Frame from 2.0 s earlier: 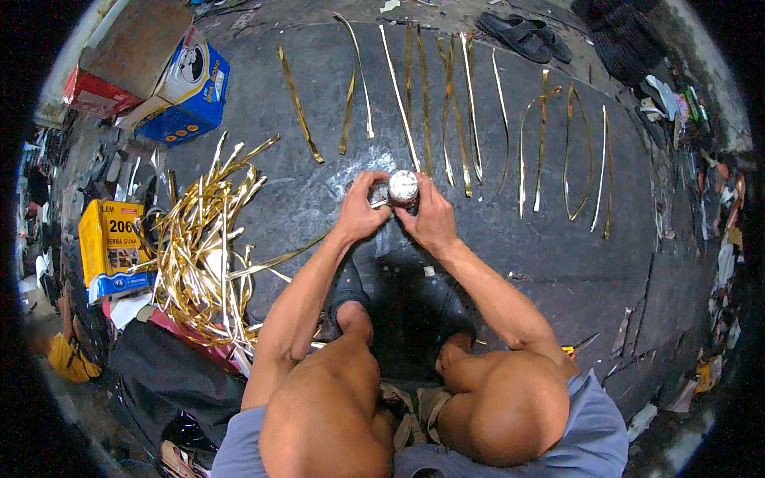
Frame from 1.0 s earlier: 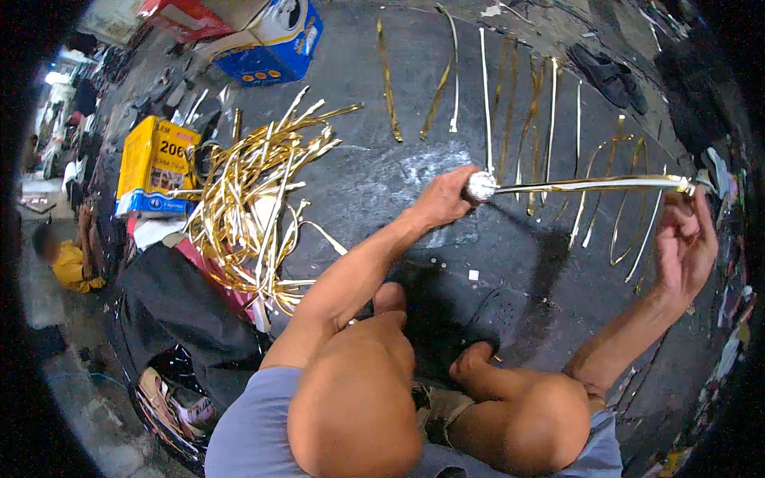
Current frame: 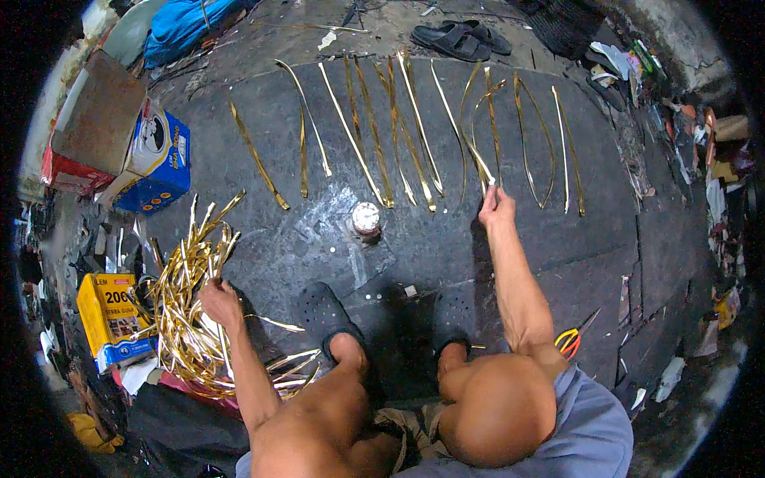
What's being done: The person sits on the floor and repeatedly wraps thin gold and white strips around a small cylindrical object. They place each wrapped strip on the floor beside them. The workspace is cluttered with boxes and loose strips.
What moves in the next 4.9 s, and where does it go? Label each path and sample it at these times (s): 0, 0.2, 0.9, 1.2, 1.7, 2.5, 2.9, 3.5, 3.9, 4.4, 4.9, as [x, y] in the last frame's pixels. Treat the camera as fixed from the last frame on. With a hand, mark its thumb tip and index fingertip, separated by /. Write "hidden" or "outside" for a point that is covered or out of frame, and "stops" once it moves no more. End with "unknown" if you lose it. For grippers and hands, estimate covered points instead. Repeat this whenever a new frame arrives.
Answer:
small cylindrical bottle with white top: [366, 221] [366, 221] [387, 198] [359, 216] [416, 197] [358, 223] [358, 225] [359, 228] [359, 228] [359, 228] [373, 216]
gold and white strip: [461, 125] [450, 137] stops
gold and white strip: hidden hidden [280, 320] [327, 279] [352, 235] [308, 280] [382, 202] [323, 75] [189, 26] [200, 168] [200, 168]
gold and white strip: hidden hidden hidden hidden hidden hidden hidden hidden hidden [196, 243] [335, 239]
left hand: [223, 284]/[214, 281] [207, 303]/[199, 299] [256, 266]/[254, 267] [330, 260]/[333, 249] [342, 248]/[345, 244] [361, 235]/[355, 209] [358, 236]/[356, 209] [308, 216]/[294, 185] [229, 237]/[225, 228] [232, 243]/[231, 241] [331, 255]/[334, 246]
right hand: [501, 185]/[496, 185] [450, 203]/[452, 197] [369, 216]/[384, 195] [344, 232]/[364, 202] [399, 208]/[422, 187] [381, 220]/[383, 203] [408, 183]/[422, 172] outside [208, 18]/[208, 18] [323, 174]/[314, 167] [369, 230]/[378, 208]

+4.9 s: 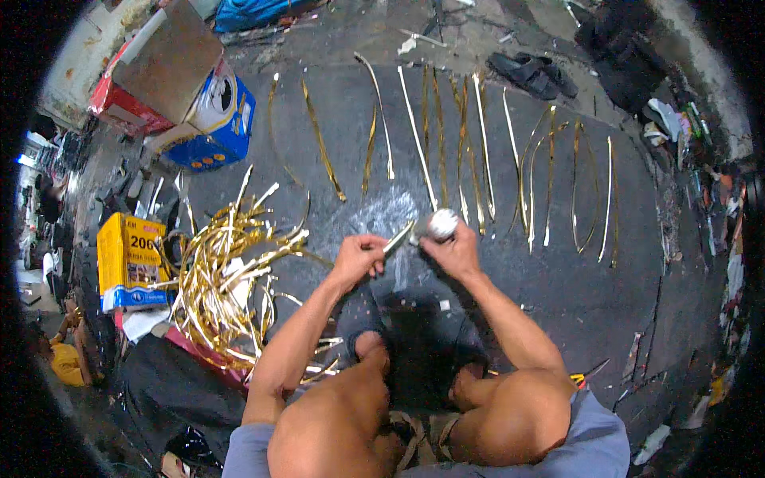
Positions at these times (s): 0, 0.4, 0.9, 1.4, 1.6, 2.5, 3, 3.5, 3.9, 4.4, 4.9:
small cylindrical bottle with white top: [439, 226] [427, 226] [469, 215] [420, 231] [421, 228] [426, 230] [432, 233] [432, 233] [432, 233] [434, 230] [468, 215]
gold and white strip: [394, 239] [373, 259] [373, 251] [355, 243] [353, 241] [504, 194] [424, 45] [328, 120] [337, 129] stops
gold and white strip: hidden hidden hidden hidden hidden hidden hidden hidden hidden [338, 291] [400, 246]
left hand: [385, 253]/[389, 245] [378, 256]/[394, 238] [395, 238]/[395, 240] [420, 242]/[422, 208] [418, 243]/[419, 217] [421, 242]/[425, 219] [299, 198]/[296, 181] [244, 229]/[244, 218] [249, 238]/[250, 231] [340, 299]/[333, 297] [400, 263]/[400, 243]
right hand: [429, 238]/[441, 219] [413, 238]/[444, 211] [457, 223]/[481, 206] [425, 246]/[435, 215] [436, 227]/[439, 214] [603, 154]/[611, 141] outside [360, 133]/[361, 121] [466, 220]/[462, 206] [420, 241]/[436, 215] [463, 215]/[488, 200]

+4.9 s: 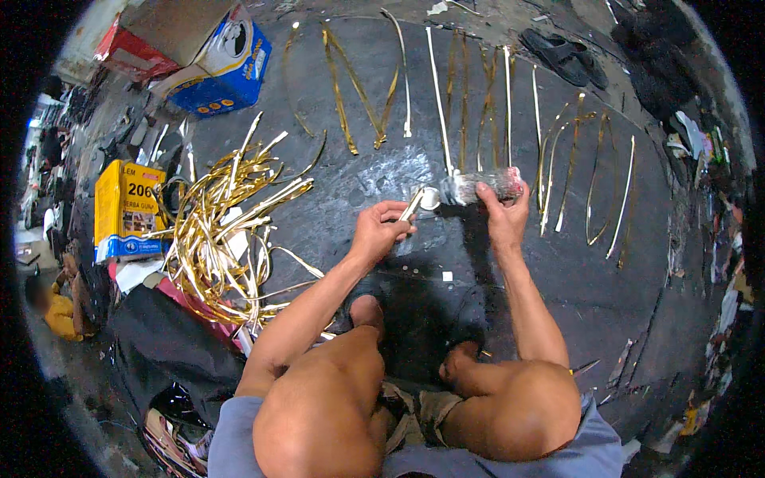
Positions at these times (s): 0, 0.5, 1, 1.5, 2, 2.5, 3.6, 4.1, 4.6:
small cylindrical bottle with white top: [484, 186] [485, 197] [436, 188] [435, 193] [439, 191] [441, 195] [446, 197] [445, 177] [491, 187]
gold and white strip: [409, 209] [392, 235] [410, 204] [453, 190] [504, 177] [556, 106] [363, 56] stops
gold and white strip: hidden hidden hidden hidden hidden hidden [348, 159] [362, 215] [371, 217]
left hand: [407, 227]/[409, 206] [407, 229]/[415, 218] [399, 199]/[407, 196] [435, 207]/[434, 180] [430, 207]/[435, 180] [433, 205]/[440, 183] [341, 164]/[338, 160] [394, 207]/[406, 191] [407, 203]/[410, 200]
right hand: [479, 186]/[506, 175] [473, 198]/[506, 178] [427, 204]/[448, 168] [455, 196]/[459, 181] [553, 170]/[565, 155] [699, 115]/[680, 68] [469, 202]/[458, 168] [432, 185]/[460, 169] [476, 190]/[501, 181]

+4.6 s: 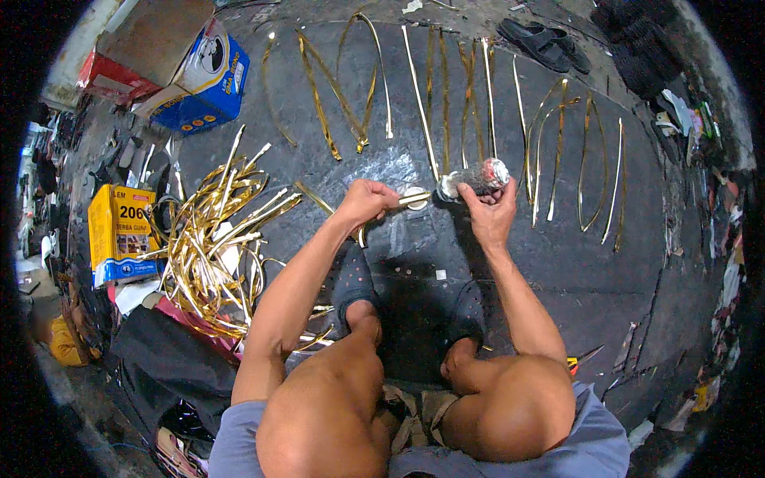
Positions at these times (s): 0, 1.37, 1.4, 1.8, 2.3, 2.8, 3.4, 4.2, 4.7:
small cylindrical bottle with white top: [476, 180] [424, 195] [422, 196] [425, 194] [417, 199] [417, 194] [447, 179] [418, 193] [423, 191]
gold and white strip: [359, 221] [507, 173] [516, 173] [536, 12] [514, 42] [473, 99] stops
gold and white strip: hidden hidden hidden hidden [223, 187] [347, 188] [372, 222] [319, 212] [315, 212]
left hand: [393, 204]/[396, 201] [419, 207]/[424, 185] [416, 206]/[421, 185] [400, 194]/[404, 166] [227, 209]/[222, 205] [334, 197]/[337, 190] [377, 223]/[395, 206] [419, 210]/[421, 178] [421, 204]/[422, 182]
right hand: [461, 185]/[486, 174] [574, 164]/[565, 155] [594, 162]/[584, 149] [658, 46]/[641, 25] [544, 55]/[557, 54] [410, 213]/[428, 177] [431, 189]/[463, 171] [422, 210]/[433, 179] [447, 182]/[454, 181]

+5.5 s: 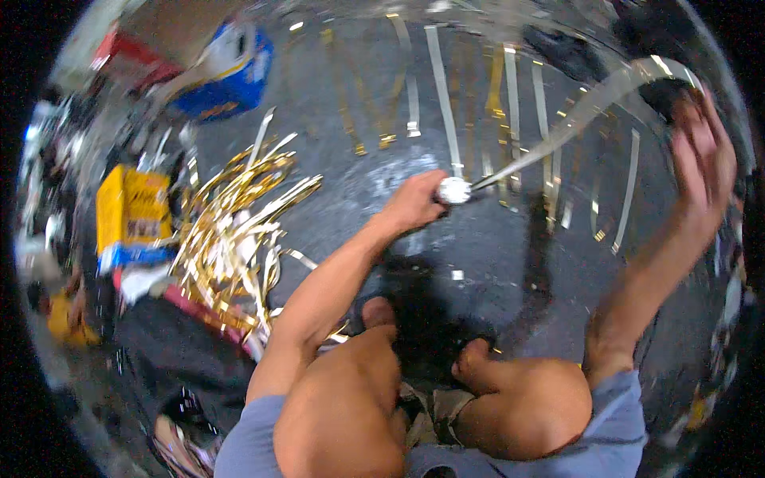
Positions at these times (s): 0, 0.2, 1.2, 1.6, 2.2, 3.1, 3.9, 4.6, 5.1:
small cylindrical bottle with white top: [452, 191] [451, 193] [451, 193] [497, 180] [504, 181] [449, 190] stops
gold and white strip: [574, 119] [548, 63] [591, 169] stops
gold and white strip: hidden hidden [338, 204] [403, 202] [365, 223] [344, 214] [546, 172] [511, 46] [477, 85]
gold and white strip: hidden hidden hidden hidden hidden hidden [323, 217] [323, 217] [354, 208]
left hand: [443, 205]/[447, 182] [432, 202]/[438, 166] [333, 198]/[328, 194] [415, 209]/[414, 201] [420, 211]/[421, 197] [435, 203]/[439, 175] [438, 206]/[440, 178] [369, 225]/[381, 198] [340, 221]/[338, 214]
right hand: [697, 97]/[686, 78] [674, 12]/[675, 17] [462, 221]/[479, 189] [483, 181]/[503, 174] [487, 186]/[513, 176] [462, 198]/[467, 181] [611, 163]/[621, 147] outside [499, 147]/[498, 149]

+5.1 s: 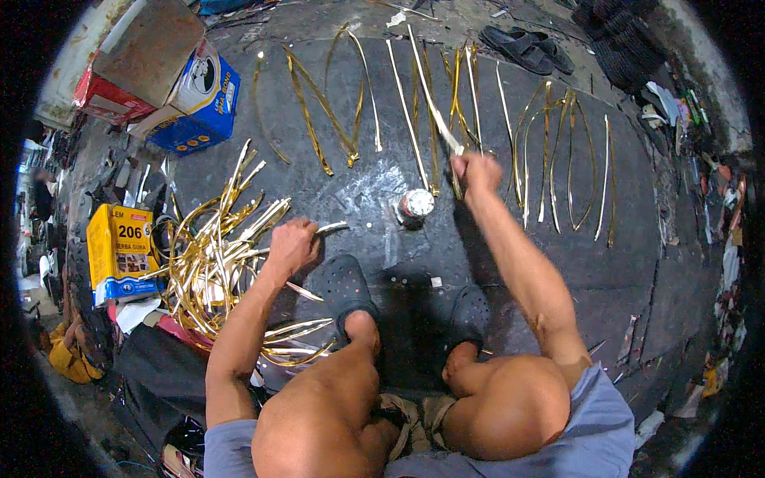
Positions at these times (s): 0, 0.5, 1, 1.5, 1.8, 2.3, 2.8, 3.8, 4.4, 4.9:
small cylindrical bottle with white top: [415, 206] [423, 194] [438, 183] [414, 194] [403, 204] [409, 203] [414, 199] [424, 206] [410, 210] [451, 189]
gold and white strip: [320, 229] [384, 200] [384, 227] [386, 216] [312, 265] [312, 268] [484, 158] [389, 100] stops
gold and white strip: hidden hidden hidden hidden hidden hidden hidden [257, 178] [296, 202] [393, 206]
left hand: [311, 243]/[309, 237] [377, 218]/[378, 202] [372, 244]/[391, 219] [381, 216]/[381, 214] [407, 219]/[403, 186] [410, 218]/[405, 192] [409, 216]/[407, 192] [251, 185]/[248, 181] [294, 215]/[292, 202] [382, 226]/[387, 216]
right hand: [458, 154]/[458, 155] [411, 208]/[429, 184] [426, 194]/[451, 180] [405, 210]/[426, 186] [410, 222]/[421, 190] [426, 198]/[434, 193] [647, 102]/[629, 79] [430, 130]/[429, 129] [404, 225]/[416, 191] [438, 197]/[462, 182]

